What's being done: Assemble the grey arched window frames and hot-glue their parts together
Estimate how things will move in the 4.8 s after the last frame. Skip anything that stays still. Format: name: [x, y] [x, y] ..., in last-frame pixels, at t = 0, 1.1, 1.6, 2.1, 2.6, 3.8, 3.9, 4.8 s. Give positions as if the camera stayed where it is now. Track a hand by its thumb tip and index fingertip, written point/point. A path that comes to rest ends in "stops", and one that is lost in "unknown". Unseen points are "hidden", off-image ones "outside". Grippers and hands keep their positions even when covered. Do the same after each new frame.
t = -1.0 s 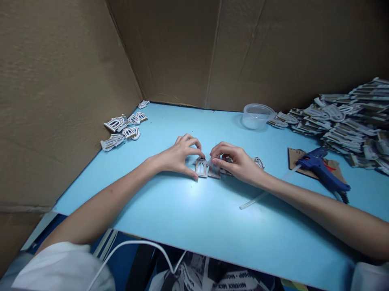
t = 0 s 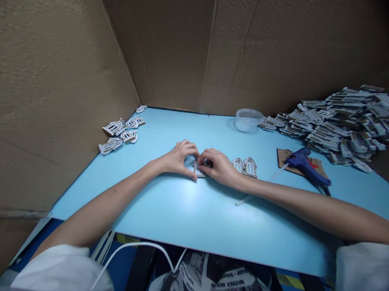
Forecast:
blue hot glue gun: [306, 166] [334, 150] [265, 156] [256, 145] [254, 143] [246, 162] stops
grey arched window frame: [200, 168] [199, 174] [232, 189] [223, 169] [221, 170] stops
left hand: [198, 180]/[197, 163] [191, 168]/[201, 168] [223, 190]/[226, 184] [221, 172]/[217, 167] [218, 173]/[214, 168] stops
right hand: [200, 167]/[199, 167] [319, 155]/[310, 161] [261, 164]/[258, 174] [253, 151]/[255, 163] [250, 162]/[249, 158] [240, 168]/[247, 176] [240, 168]/[249, 176] [241, 168]/[251, 176]

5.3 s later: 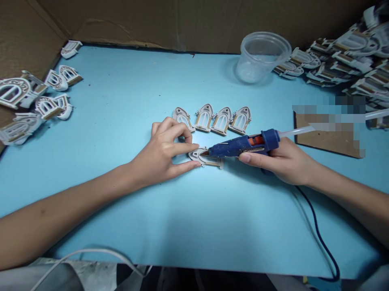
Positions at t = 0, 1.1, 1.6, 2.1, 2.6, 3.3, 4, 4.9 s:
blue hot glue gun: [248, 145] [269, 125] [267, 127] [263, 149] [251, 149] [248, 149] [248, 149] [265, 152]
grey arched window frame: [205, 158] [200, 164] [212, 172] [218, 173] [213, 157] stops
left hand: [201, 163]/[200, 150] [187, 157]/[208, 156] [196, 166]/[199, 153] [199, 170]/[208, 154] [198, 164]/[200, 147] [201, 166]/[203, 147] [201, 167]/[204, 148] [199, 154]/[202, 137]
right hand: [236, 156]/[250, 164] [259, 126]/[249, 144] [256, 131]/[249, 147] [255, 162]/[248, 162] [239, 161]/[249, 161] [237, 159]/[253, 163] [238, 159]/[259, 164] [256, 170]/[241, 165]

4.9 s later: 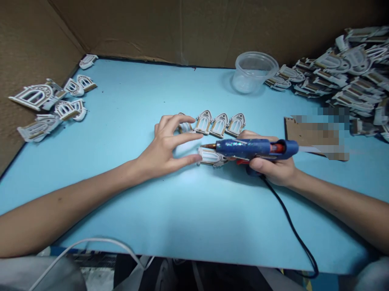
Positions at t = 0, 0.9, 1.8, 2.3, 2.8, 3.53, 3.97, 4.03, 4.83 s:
blue hot glue gun: [254, 150] [251, 140] [242, 149] [241, 149] [248, 147] [243, 148] [242, 148] [250, 143] [244, 149]
grey arched window frame: [212, 157] hidden [225, 130] stops
grey arched window frame: [185, 124] [203, 153] [206, 155] stops
left hand: [199, 153]/[202, 138] [189, 153]/[199, 144] [200, 159]/[200, 148] stops
right hand: [246, 164]/[235, 163] [241, 146]/[240, 150] [231, 156]/[246, 164] [231, 157]/[243, 165] [236, 157]/[246, 164] [232, 156]/[246, 164] [235, 154]/[236, 160] [243, 150]/[236, 156] [232, 157]/[248, 164]

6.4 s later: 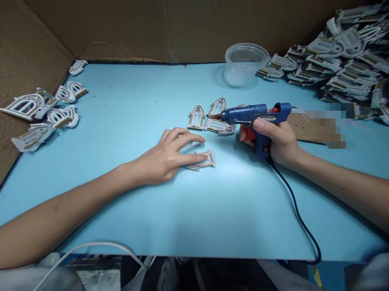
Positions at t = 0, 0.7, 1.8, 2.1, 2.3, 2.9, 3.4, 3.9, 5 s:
blue hot glue gun: [257, 120] [240, 142] [238, 146] [238, 146] [239, 145] [239, 147] [238, 148] [247, 137] [242, 138]
grey arched window frame: [199, 160] [203, 161] [204, 157] [204, 157] [205, 157] [206, 158] [205, 157] [205, 157] [167, 173]
grey arched window frame: [196, 118] [196, 118] [196, 118] [196, 118] [196, 118] [196, 118] [196, 118] [196, 118] [203, 163]
left hand: [181, 156]/[206, 159] [195, 163]/[196, 148] [198, 166]/[197, 149] [197, 165]/[196, 149] [198, 166]/[196, 149] [198, 166]/[196, 149] [198, 166]/[197, 148] [197, 165]/[197, 149] [185, 152]/[192, 147]
right hand: [249, 122]/[243, 137] [232, 152]/[237, 159] [225, 157]/[248, 161] [224, 157]/[247, 162] [230, 152]/[230, 158] [227, 159]/[234, 157] [226, 161]/[237, 161] [236, 147]/[228, 148] [232, 144]/[234, 153]

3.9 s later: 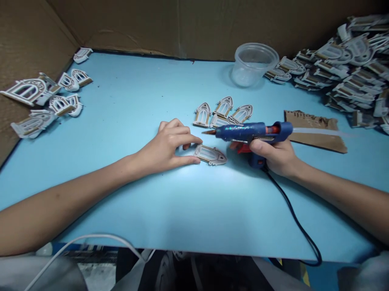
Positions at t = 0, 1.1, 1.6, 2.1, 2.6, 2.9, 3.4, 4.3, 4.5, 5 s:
blue hot glue gun: [254, 136] [249, 137] [244, 144] [240, 145] [240, 144] [241, 143] [258, 125] [242, 139] [236, 138] [234, 138]
grey arched window frame: [210, 154] [172, 169] stops
grey arched window frame: [202, 115] [206, 160] [205, 154] [205, 153] [205, 153] [205, 154] [208, 155] [204, 145] stops
left hand: [201, 162]/[201, 147] [190, 149]/[196, 144] [199, 154]/[193, 146] [199, 154]/[193, 146] [200, 154]/[194, 146] [200, 154]/[195, 147] [195, 154]/[207, 153] [193, 147]/[200, 136] stops
right hand: [244, 145]/[233, 146] [239, 142]/[238, 152] [233, 153]/[251, 159] [230, 152]/[252, 160] [230, 152]/[250, 160] [233, 152]/[236, 159] [252, 125]/[245, 141] [232, 146]/[236, 154] [227, 146]/[231, 155] [224, 145]/[236, 157]

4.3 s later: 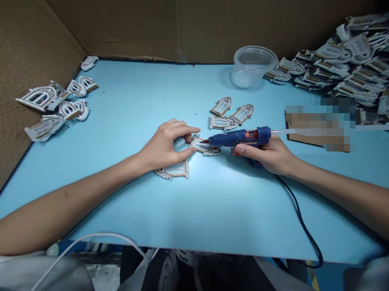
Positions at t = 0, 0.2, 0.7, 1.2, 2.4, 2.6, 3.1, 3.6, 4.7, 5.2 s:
blue hot glue gun: [242, 139] [235, 138] [233, 138] [235, 137] [253, 121] [264, 103] [243, 109] [236, 116] [248, 119] [241, 140]
grey arched window frame: [224, 123] [224, 123] [224, 123] [224, 123] [224, 123] [214, 136] [205, 134] [186, 121] stops
grey arched window frame: [205, 146] [204, 147] [205, 148] [205, 147] [187, 122] [188, 120] [187, 120] [172, 108] [168, 108] [168, 108]
grey arched window frame: [221, 106] [221, 106] [221, 106] [221, 106] [221, 106] [221, 106] [218, 109] [220, 105] [209, 142] [205, 149]
left hand: [194, 148]/[200, 137] [195, 147]/[199, 138] [196, 149]/[200, 138] [195, 149]/[200, 138] [189, 133]/[187, 121] [195, 145]/[204, 130] [197, 147]/[200, 131] [185, 132]/[185, 116] [198, 155]/[197, 138] [191, 152]/[193, 140]
right hand: [232, 146]/[236, 155] [227, 146]/[232, 155] [224, 145]/[236, 157] [225, 144]/[242, 156] [242, 125]/[238, 135] [256, 106]/[247, 116] [238, 115]/[230, 118] [233, 126]/[221, 126] [242, 128]/[227, 134] [231, 149]/[238, 153]

